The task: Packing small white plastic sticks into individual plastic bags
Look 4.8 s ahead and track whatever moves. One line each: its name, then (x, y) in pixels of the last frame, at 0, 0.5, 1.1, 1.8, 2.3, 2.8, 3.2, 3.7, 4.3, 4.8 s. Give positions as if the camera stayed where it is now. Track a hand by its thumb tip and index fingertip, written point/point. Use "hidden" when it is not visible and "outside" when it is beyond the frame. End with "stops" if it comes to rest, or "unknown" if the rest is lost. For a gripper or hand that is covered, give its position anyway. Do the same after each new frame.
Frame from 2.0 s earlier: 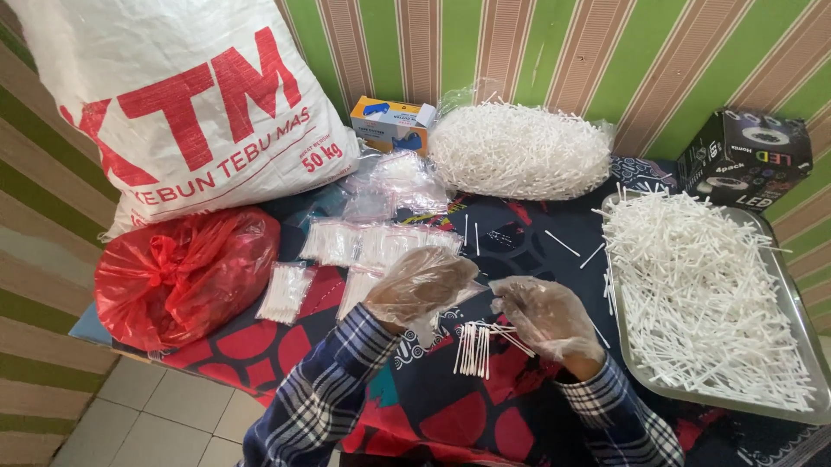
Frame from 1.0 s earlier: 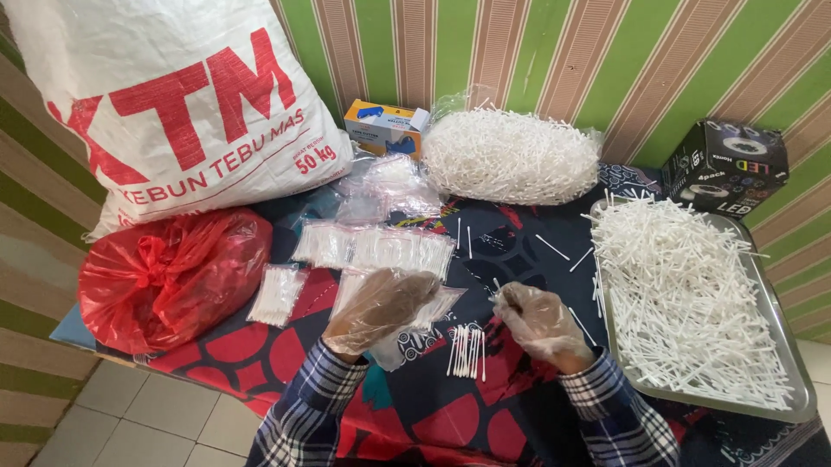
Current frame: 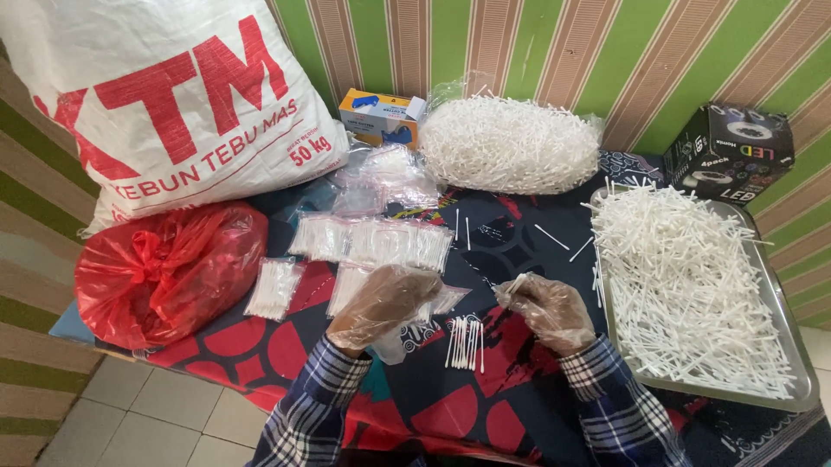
small bunch of white sticks: (509, 287) (482, 275) (465, 292) (460, 296) hidden hidden hidden hidden hidden hidden
small bunch of white sticks: (474, 344) (474, 344) (474, 344) (474, 344) (474, 344) (472, 345) (477, 333) (497, 309) (476, 284) (467, 293)
left hand: (406, 302)/(415, 282) (439, 293)/(430, 304) (453, 295)/(453, 299) (438, 293)/(435, 303) (435, 286)/(435, 289) (422, 281)/(426, 275) (429, 294)/(437, 286) (422, 281)/(426, 290) (441, 285)/(444, 292) (455, 283)/(456, 290)
right hand: (499, 299)/(495, 299) (500, 284)/(475, 266) (468, 296)/(460, 289) (467, 284)/(461, 271) (481, 292)/(479, 266) (511, 325)/(522, 333) (511, 319)/(507, 323) (494, 312)/(500, 321) (476, 278)/(478, 272) (477, 291)/(472, 282)

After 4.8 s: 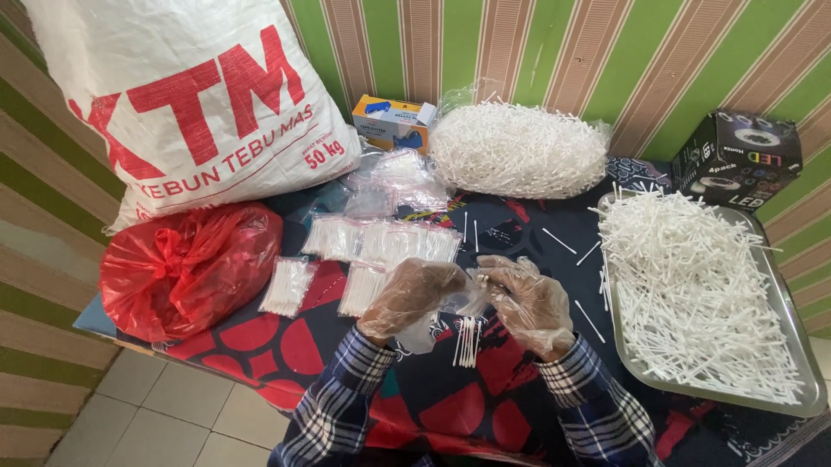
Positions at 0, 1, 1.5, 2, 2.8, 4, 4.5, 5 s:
small clear zip bag: (466, 297) (461, 287) (459, 293) (461, 298) (470, 298) (470, 293) (469, 283) (478, 263)
small bunch of white sticks: (473, 341) (473, 341) (477, 336) (504, 303) (492, 278) hidden hidden hidden
left hand: (464, 279)/(465, 286) (443, 275)/(444, 282) (445, 281)/(443, 285) (448, 287)/(448, 287) (469, 285)/(471, 288) (460, 283)/(460, 285) (465, 266)/(457, 274) (460, 255)/(462, 252)
right hand: (486, 287)/(481, 278) (494, 337)/(486, 320) (507, 328)/(495, 325) (500, 310)/(500, 306) (491, 274)/(499, 272) (493, 279)/(491, 259) (486, 278)/(481, 257) (525, 308)/(503, 304)

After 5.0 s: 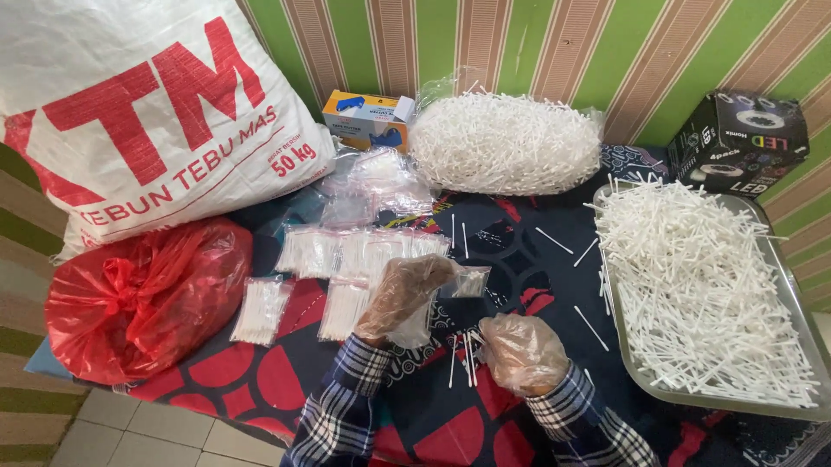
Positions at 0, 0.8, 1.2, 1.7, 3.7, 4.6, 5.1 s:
small clear zip bag: (469, 282) (469, 284) (466, 288) (460, 299) (454, 290) stops
small bunch of white sticks: (483, 348) (477, 331) (483, 270) (462, 283) hidden hidden hidden
small bunch of white sticks: (465, 359) (465, 359) (465, 359) (465, 359) (466, 317) (463, 270) hidden
left hand: (448, 274)/(450, 270) (448, 272)/(453, 271) (455, 276)/(458, 273) (455, 279)/(455, 280) (442, 282)/(447, 274) (455, 286)/(456, 287) (447, 278)/(447, 278)
right hand: (522, 323)/(498, 321) (518, 343)/(497, 324) (480, 280)/(480, 274) (469, 276)/(465, 270) (472, 331)/(470, 312) (471, 277)/(470, 263) (479, 281)/(473, 272)

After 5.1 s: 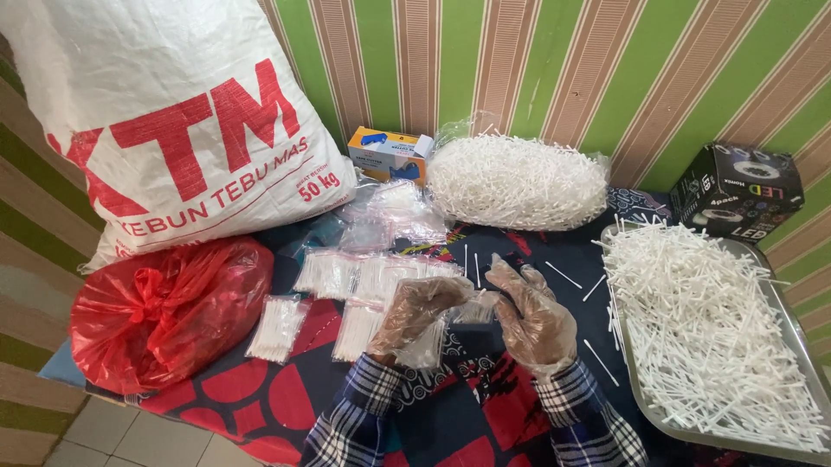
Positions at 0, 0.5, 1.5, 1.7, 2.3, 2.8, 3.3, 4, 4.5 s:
left hand: (463, 296)/(464, 296) (461, 286)/(460, 285) (470, 294)/(462, 260) (466, 305)/(469, 254) (465, 303)/(469, 262) (460, 298)/(469, 288) (489, 304)/(490, 296) (476, 285)/(478, 295) (472, 296)/(471, 291)
right hand: (493, 301)/(488, 292) (474, 309)/(489, 270) (482, 295)/(485, 293) (483, 302)/(486, 296) (486, 304)/(484, 295) (472, 299)/(473, 292) (466, 299)/(473, 291) (473, 292)/(479, 286) (473, 306)/(475, 304)

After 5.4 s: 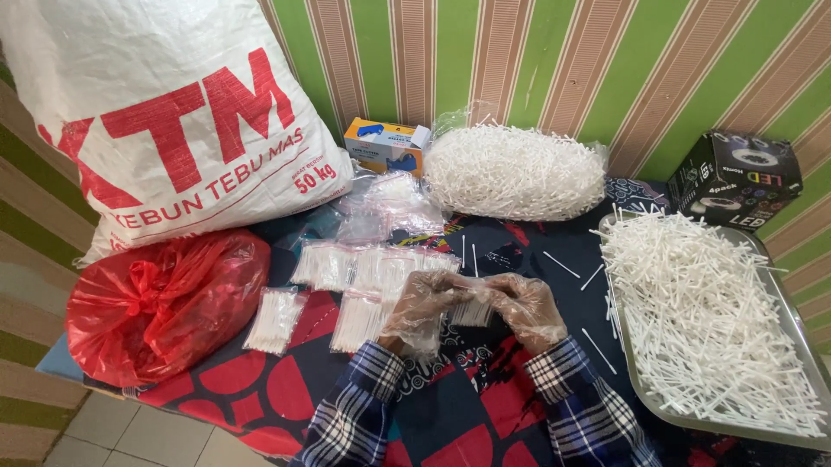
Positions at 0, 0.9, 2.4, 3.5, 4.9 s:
small clear zip bag: (471, 305) (474, 308) (363, 274) (322, 268) (324, 264)
left hand: (475, 287)/(476, 278) (471, 290)/(469, 280) (344, 235)/(342, 231) (329, 236)/(335, 233) (520, 281)/(527, 264)
right hand: (476, 290)/(478, 283) (483, 283)/(481, 285) (375, 313)/(369, 282) (358, 293)/(356, 279) (547, 292)/(565, 276)

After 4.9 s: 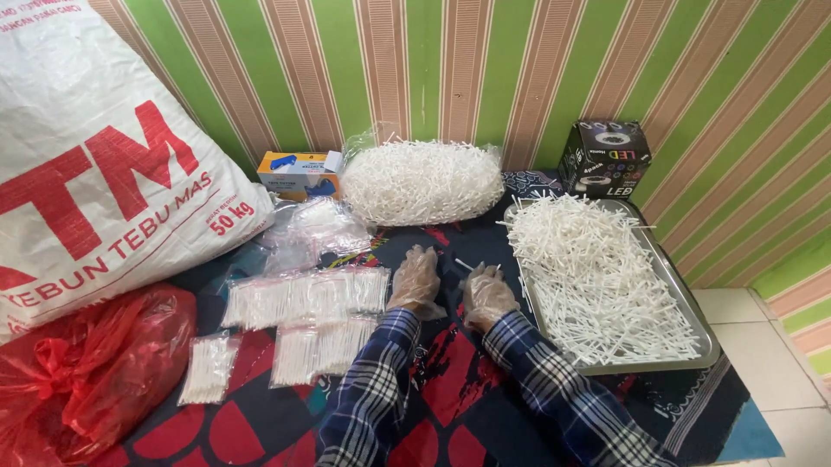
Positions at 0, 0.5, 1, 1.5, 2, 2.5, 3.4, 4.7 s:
handful of loose white sticks: hidden hidden hidden hidden (592, 282) (468, 272) (464, 300) (464, 300)
left hand: (435, 279)/(440, 262) (479, 294)/(493, 299) (496, 360)/(517, 293) (507, 332)/(538, 301) (497, 366)/(520, 279) (479, 279)/(474, 288) (424, 267)/(425, 268) (432, 269)/(434, 269)
right hand: (468, 284)/(482, 267) (534, 279)/(527, 280) (554, 301)/(562, 295) (549, 310)/(560, 276) (620, 275)/(602, 279) (468, 304)/(472, 303) (498, 310)/(486, 297) (434, 271)/(435, 269)

